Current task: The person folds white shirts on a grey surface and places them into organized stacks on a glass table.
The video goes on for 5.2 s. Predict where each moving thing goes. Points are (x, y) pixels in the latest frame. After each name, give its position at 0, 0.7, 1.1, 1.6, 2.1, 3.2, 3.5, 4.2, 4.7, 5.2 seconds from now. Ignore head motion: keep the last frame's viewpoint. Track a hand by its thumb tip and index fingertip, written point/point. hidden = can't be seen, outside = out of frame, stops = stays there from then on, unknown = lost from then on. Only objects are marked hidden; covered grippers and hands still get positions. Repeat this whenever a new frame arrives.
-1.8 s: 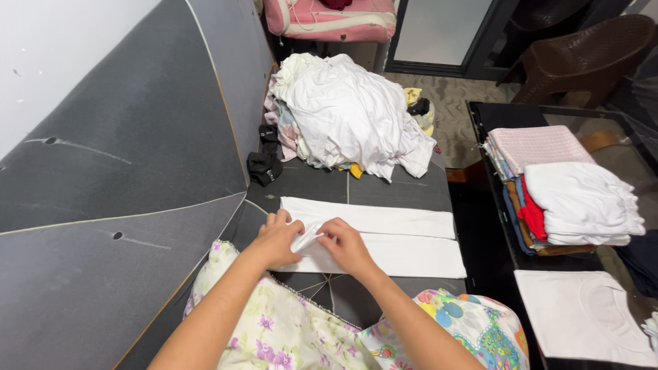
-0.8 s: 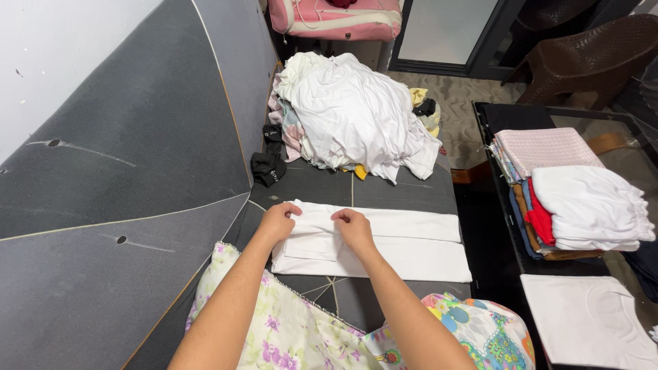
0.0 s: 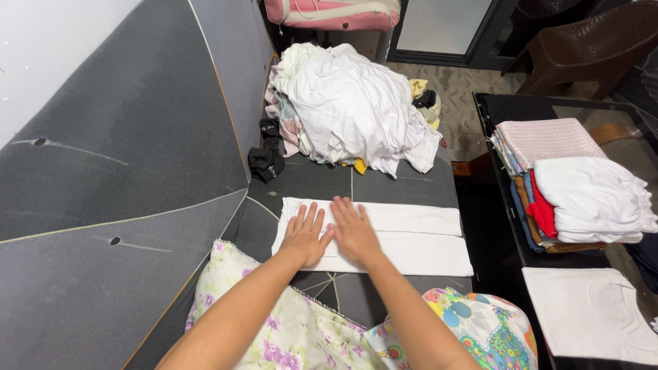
left hand: (331, 231)/(321, 209) (341, 247)/(337, 216) (342, 247)/(339, 215) (342, 247)/(344, 217) (341, 249)/(339, 213) (343, 240)/(337, 210) (339, 237)/(336, 209) (286, 205)/(279, 210) (287, 226)/(287, 227) (338, 240)/(333, 213)
right hand: (332, 226)/(334, 203) (462, 221)/(468, 211) (455, 217)/(459, 217) (439, 219)/(441, 208) (399, 229)/(411, 206) (347, 233)/(358, 208) (359, 234)/(367, 209) (384, 227)/(391, 201) (317, 237)/(319, 212) (340, 247)/(348, 218)

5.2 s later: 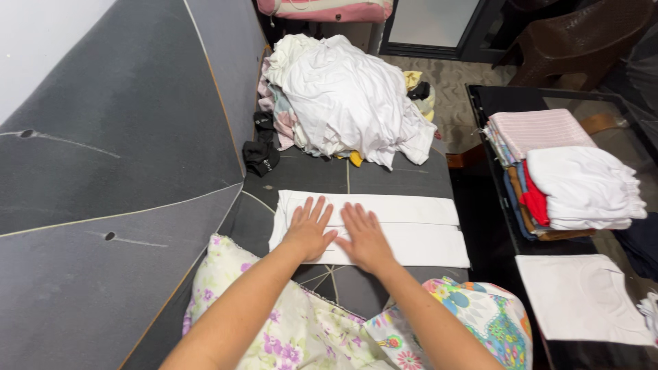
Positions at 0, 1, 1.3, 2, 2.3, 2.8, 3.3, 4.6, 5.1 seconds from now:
white T-shirt: (374, 228) (364, 230) (363, 230) (323, 227) (312, 226) (323, 228) (323, 228) (324, 226) (311, 228)
left hand: (334, 232)/(330, 206) (342, 252)/(344, 222) (343, 228)/(340, 201) (282, 192)/(277, 207) (271, 210)/(270, 207) (321, 217)/(308, 196) (321, 224)/(308, 199) (278, 196)/(277, 188) (363, 222)/(349, 222)
right hand: (337, 239)/(344, 210) (447, 224)/(457, 231) (437, 215)/(448, 212) (278, 224)/(283, 211) (347, 215)/(351, 202) (325, 225)/(332, 202) (340, 218)/(350, 193) (354, 227)/(365, 227) (368, 226)/(357, 224)

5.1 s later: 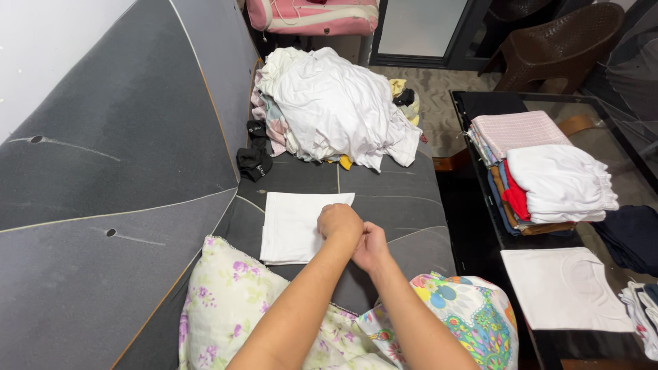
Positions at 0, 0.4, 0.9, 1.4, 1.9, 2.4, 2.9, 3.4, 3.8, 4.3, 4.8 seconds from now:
white T-shirt: (303, 227) (315, 222) (399, 193) (357, 227) (346, 228) (339, 239) stops
left hand: (353, 219)/(339, 220) (363, 214)/(350, 209) (380, 162)/(386, 169) (324, 226)/(328, 225) (345, 267)/(349, 264) (314, 198)/(311, 190) (312, 190)/(309, 192) (323, 197)/(322, 194) (339, 217)/(332, 195) (336, 216)/(318, 191) (296, 201)/(296, 194)
right hand: (358, 223)/(347, 222) (364, 220)/(346, 218) (419, 203)/(399, 196) (394, 218)/(394, 215) (362, 189)/(357, 181) (371, 202)/(373, 193) (369, 195)/(374, 197) (367, 198)/(367, 192) (345, 216)/(352, 195) (356, 210)/(364, 193) (396, 197)/(391, 191)

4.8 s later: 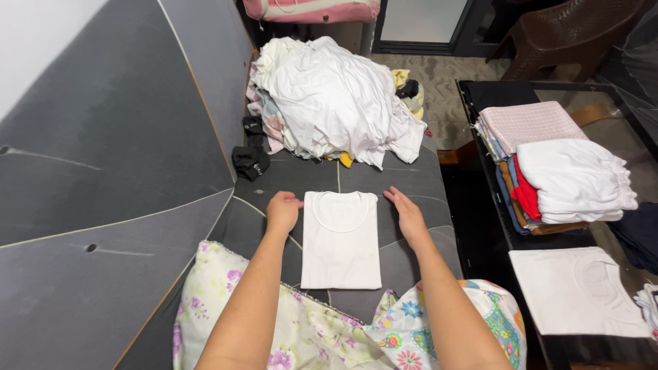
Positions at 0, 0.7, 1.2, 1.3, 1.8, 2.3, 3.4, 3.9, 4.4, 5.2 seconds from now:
white T-shirt: (341, 241) (338, 244) (357, 235) (368, 230) (497, 228) (581, 277) (556, 276) (552, 279) (553, 276) (570, 288)
left hand: (293, 202)/(294, 196) (310, 218)/(307, 217) (332, 199)/(342, 192) (346, 194)/(355, 188) (445, 226)/(449, 229) (527, 250)/(521, 248) (502, 254)/(492, 254) (508, 248)/(504, 247) (509, 247)/(499, 243) (571, 306)/(568, 269)
right hand: (398, 198)/(392, 191) (359, 219)/(372, 214) (381, 216)/(370, 207) (396, 212)/(380, 204) (548, 217)/(518, 200) (647, 296)/(622, 277) (621, 292)/(632, 283) (592, 250)/(592, 240) (611, 237)/(612, 227) (572, 265)/(575, 245)

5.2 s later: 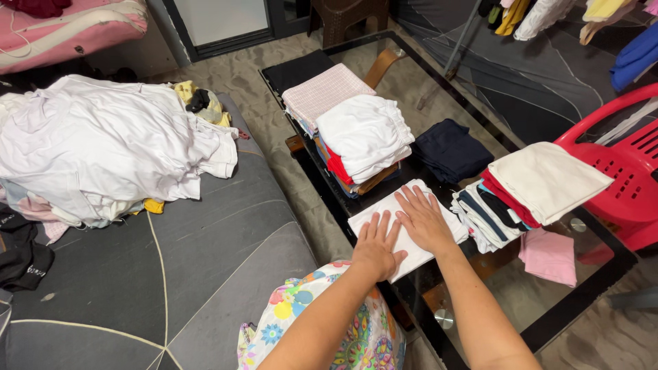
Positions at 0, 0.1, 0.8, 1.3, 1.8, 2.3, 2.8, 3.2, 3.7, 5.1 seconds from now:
white T-shirt: (105, 140) (105, 140) (105, 140) (105, 140) (107, 134) (66, 159) outside outside (29, 266) (97, 227)
left hand: (407, 250)/(397, 217) (405, 253)/(395, 220) (353, 220)/(347, 224) (149, 192)/(147, 186) (75, 232)/(54, 219) (97, 228)/(50, 194) (158, 278)/(171, 291) (169, 314)/(183, 302) outside outside
right hand: (399, 212)/(398, 192) (400, 212)/(399, 192) (408, 211)/(411, 192) (284, 190)/(285, 189) (137, 194)/(144, 179) (99, 204)/(101, 203) outside (89, 275)/(93, 276) (53, 218)/(69, 202) (219, 140)/(226, 129)

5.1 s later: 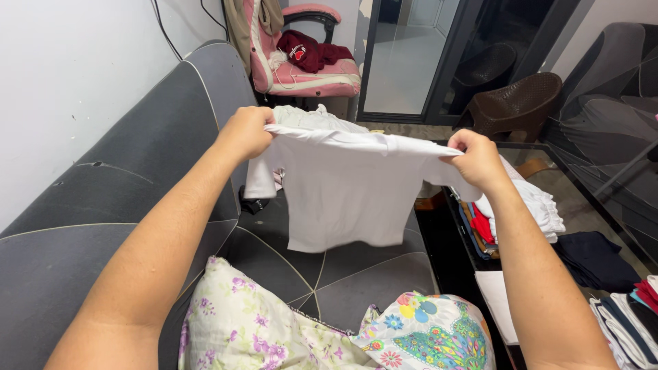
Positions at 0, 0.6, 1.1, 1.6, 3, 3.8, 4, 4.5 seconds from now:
white T-shirt: (352, 185) (356, 182) (346, 204) (350, 191) (353, 258) (347, 256) (345, 257) (355, 264)
left hand: (271, 135)/(270, 129) (268, 93)/(282, 110) (275, 112)/(283, 123) (273, 116)/(287, 126) (305, 249)/(301, 245) (304, 246)/(301, 242) (323, 239)/(329, 229) (340, 269)/(353, 257)
right hand: (442, 159)/(450, 154) (488, 139)/(469, 149) (469, 155)/(464, 155) (479, 160)/(475, 153) (397, 246)/(403, 240) (344, 228)/(344, 215) (343, 245)/(345, 239) (380, 278)/(384, 263)

